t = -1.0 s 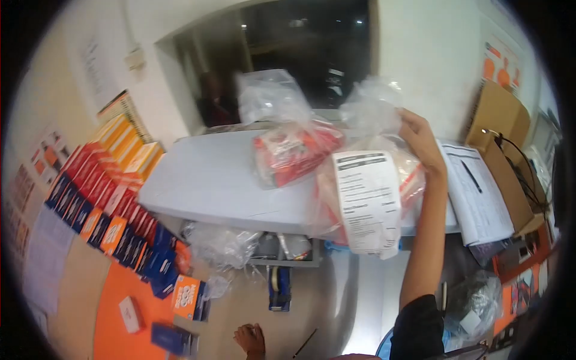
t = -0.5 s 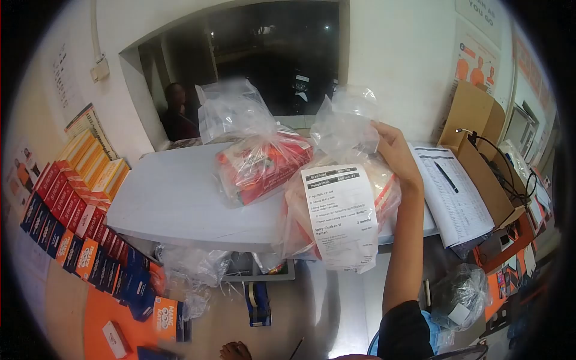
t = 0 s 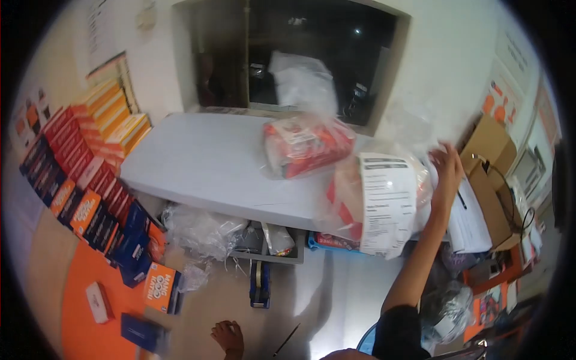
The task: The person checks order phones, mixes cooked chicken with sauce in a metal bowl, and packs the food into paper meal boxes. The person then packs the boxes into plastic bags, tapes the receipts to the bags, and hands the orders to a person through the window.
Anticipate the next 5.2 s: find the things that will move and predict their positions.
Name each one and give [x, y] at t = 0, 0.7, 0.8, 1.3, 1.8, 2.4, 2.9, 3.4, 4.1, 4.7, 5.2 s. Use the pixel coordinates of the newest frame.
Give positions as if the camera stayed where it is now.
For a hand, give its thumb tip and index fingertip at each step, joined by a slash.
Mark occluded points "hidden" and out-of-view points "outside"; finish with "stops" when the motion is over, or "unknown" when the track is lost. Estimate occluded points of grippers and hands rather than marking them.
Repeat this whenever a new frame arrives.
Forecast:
clear plastic bag of meal boxes with a long receipt: [378, 191] [401, 200] [402, 199] [406, 197] [391, 195] [337, 175] [348, 171] [365, 157] [375, 139] stops
left hand: [235, 324]/[230, 326] [228, 297]/[224, 299] [227, 297]/[223, 298] [225, 291]/[222, 292] [227, 299]/[224, 300] [232, 300]/[229, 301] [232, 301]/[229, 302] [232, 300]/[227, 301] [232, 300]/[227, 301] [233, 300]/[228, 301] [230, 308]/[232, 303]
right hand: [447, 147]/[436, 144] [429, 192]/[426, 189] [429, 193]/[426, 190] [425, 195]/[425, 192] [423, 189]/[426, 184] [378, 182]/[388, 160] [314, 203]/[365, 156] [366, 184]/[389, 136] [371, 177]/[399, 129] outside unknown

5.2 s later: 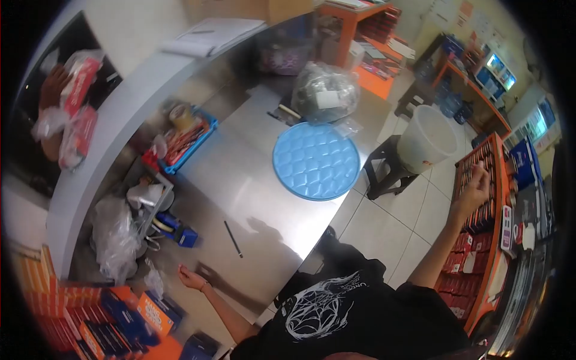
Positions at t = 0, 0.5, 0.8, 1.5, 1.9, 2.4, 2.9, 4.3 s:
white printed paper receipt: hidden hidden hidden [337, 37] [332, 36] [367, 38] [355, 50] [383, 43]
left hand: [180, 266]/[180, 262] [215, 229]/[206, 231] [241, 117]/[230, 115] [385, 62]/[383, 61] [379, 71]/[376, 71] [362, 56]/[357, 50] [360, 51]/[351, 46] [363, 50]/[353, 46]
right hand: [478, 161]/[473, 160] [397, 90]/[397, 91] [382, 71]/[381, 74] [342, 39]/[341, 38] [338, 42]/[338, 37] [373, 44]/[369, 43] [397, 51]/[395, 48] [387, 40]/[386, 41]

